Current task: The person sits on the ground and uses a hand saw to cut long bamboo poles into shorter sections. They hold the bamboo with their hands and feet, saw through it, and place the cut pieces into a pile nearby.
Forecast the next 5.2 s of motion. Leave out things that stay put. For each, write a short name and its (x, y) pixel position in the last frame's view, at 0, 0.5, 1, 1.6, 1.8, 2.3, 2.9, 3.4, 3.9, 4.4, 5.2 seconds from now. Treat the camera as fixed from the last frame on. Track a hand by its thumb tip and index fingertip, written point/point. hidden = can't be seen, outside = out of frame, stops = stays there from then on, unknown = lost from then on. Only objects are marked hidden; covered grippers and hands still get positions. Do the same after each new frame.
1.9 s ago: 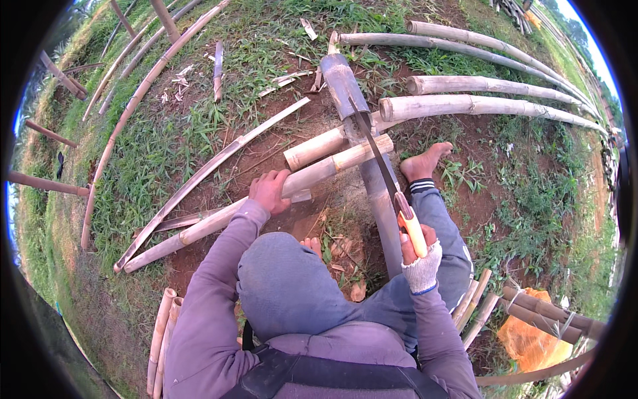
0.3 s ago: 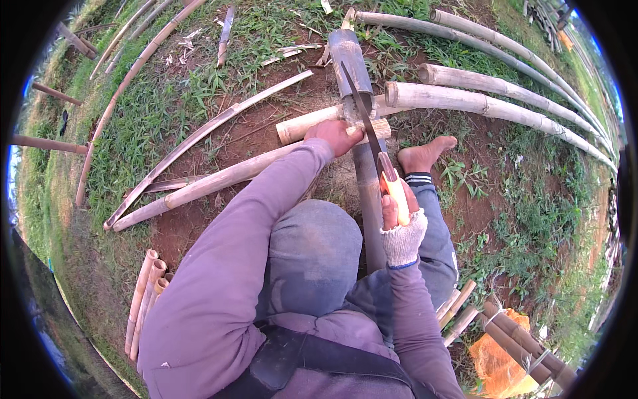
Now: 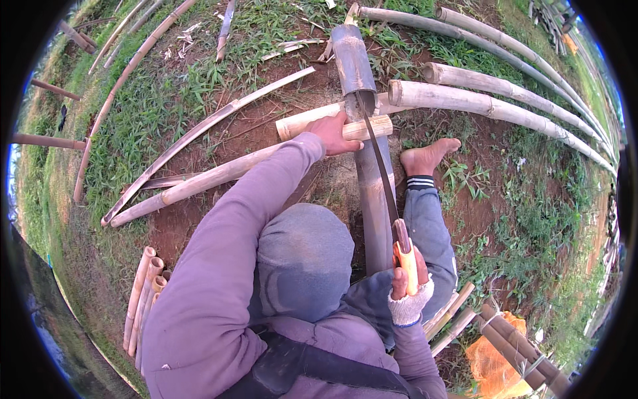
hand saw with orange handle: (393, 204) (403, 168) (402, 168) (411, 166) (411, 176) (411, 158) (398, 99) (415, 146) (420, 154) (421, 141) (391, 139)
long pale bamboo pole: (249, 163) (260, 138) (253, 132) (261, 123) (259, 126) (263, 121) (261, 121) (273, 116) (280, 118) (282, 116) (270, 122)
left hand: (357, 140)/(342, 121) (349, 117)/(339, 92) (312, 124)/(312, 107) (328, 119)/(327, 99) (329, 122)/(327, 104) (325, 117)/(329, 99) (324, 118)/(329, 100) (365, 106)/(363, 88) (388, 109)/(388, 100) (382, 94)/(380, 90) (317, 79)/(318, 79)
right hand: (399, 268)/(415, 246) (414, 223)/(425, 204) (415, 223)/(424, 206) (423, 225)/(430, 208) (424, 232)/(432, 214) (420, 201)/(428, 186) (408, 143)/(417, 133) (429, 197)/(433, 184) (429, 206)/(436, 192) (432, 200)/(437, 184) (394, 188)/(410, 170)

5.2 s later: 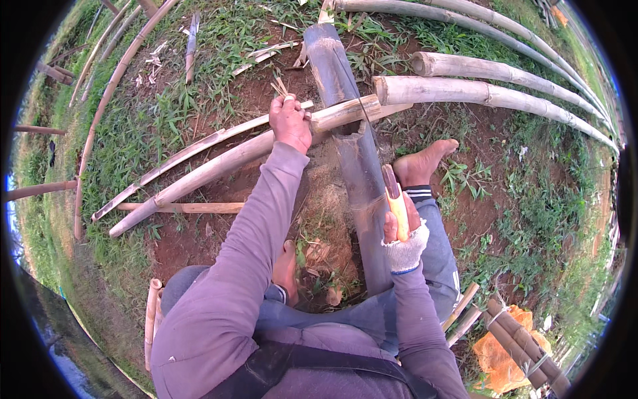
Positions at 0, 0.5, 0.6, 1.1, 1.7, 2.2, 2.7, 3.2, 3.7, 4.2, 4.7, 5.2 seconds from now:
hand saw with orange handle: (382, 160) (372, 162) (373, 162) (394, 160) (426, 177) (404, 170) (405, 163) (405, 165) (408, 179) (401, 146) (393, 118) (392, 111)
long pale bamboo pole: (247, 152) (241, 157) (241, 157) (214, 185) (246, 146) (240, 152) (249, 148) (244, 150) (241, 151) (246, 148) (242, 149) (239, 151)
thin bamboo sliver: (282, 91) (293, 93) (321, 102) (343, 131) (312, 188) stops
left hand: (294, 94)/(295, 93) (296, 106)/(300, 104) (303, 104)/(307, 103) (326, 142)/(326, 121) (296, 143)/(302, 118) (303, 142)/(300, 119) (321, 134)/(313, 115) (323, 134)/(314, 116) (320, 133)/(315, 116) (324, 140)/(322, 119) (320, 137)/(321, 122) (320, 136)/(317, 112)
right hand: (388, 214)/(405, 192) (374, 217)/(390, 193) (374, 217)/(390, 194) (407, 210)/(414, 190) (435, 233)/(441, 215) (414, 226)/(422, 208) (420, 218)/(424, 198) (422, 221)/(429, 200) (420, 234)/(428, 212) (418, 197)/(424, 181) (409, 175)/(415, 164) (407, 158)/(416, 151)

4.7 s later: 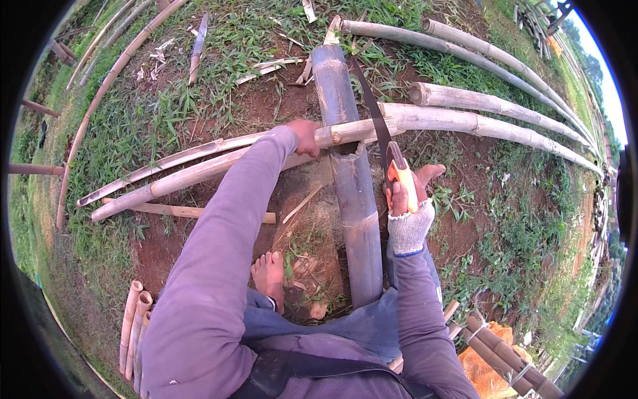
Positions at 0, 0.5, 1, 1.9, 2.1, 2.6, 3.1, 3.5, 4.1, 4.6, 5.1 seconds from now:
hand saw with orange handle: (387, 142) (387, 136) (395, 189) (396, 202) (390, 140) (394, 176) (392, 153) (392, 162) (395, 183) (397, 200) (392, 160)
right hand: (399, 196)/(404, 186) (398, 180)/(406, 173) (404, 243)/(410, 244) (401, 255)/(404, 256) (395, 197)/(401, 198) (402, 230)/(408, 232) (398, 197)/(404, 202) (399, 209)/(402, 212) (402, 234)/(408, 236) (399, 245)/(404, 248) (401, 216)/(404, 220)

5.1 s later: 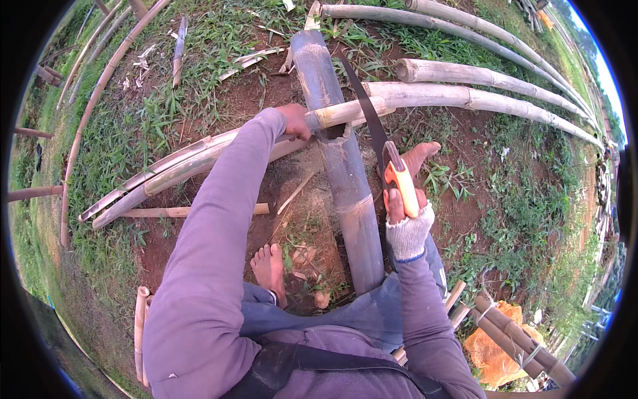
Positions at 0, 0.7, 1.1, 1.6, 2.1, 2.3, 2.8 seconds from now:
hand saw with orange handle: (383, 140) (384, 122) (381, 116) (382, 153) (391, 183) (377, 119) (386, 177)
left hand: (305, 138)/(301, 131) (311, 136)/(304, 117) (311, 137)/(303, 117) (304, 140)/(301, 121) (301, 137)/(300, 125) stops
right hand: (396, 198)/(400, 201) (391, 177)/(397, 183) (386, 169)/(394, 173) (393, 206)/(400, 206) (396, 225)/(400, 226) (385, 174)/(393, 178) (390, 221)/(396, 220)

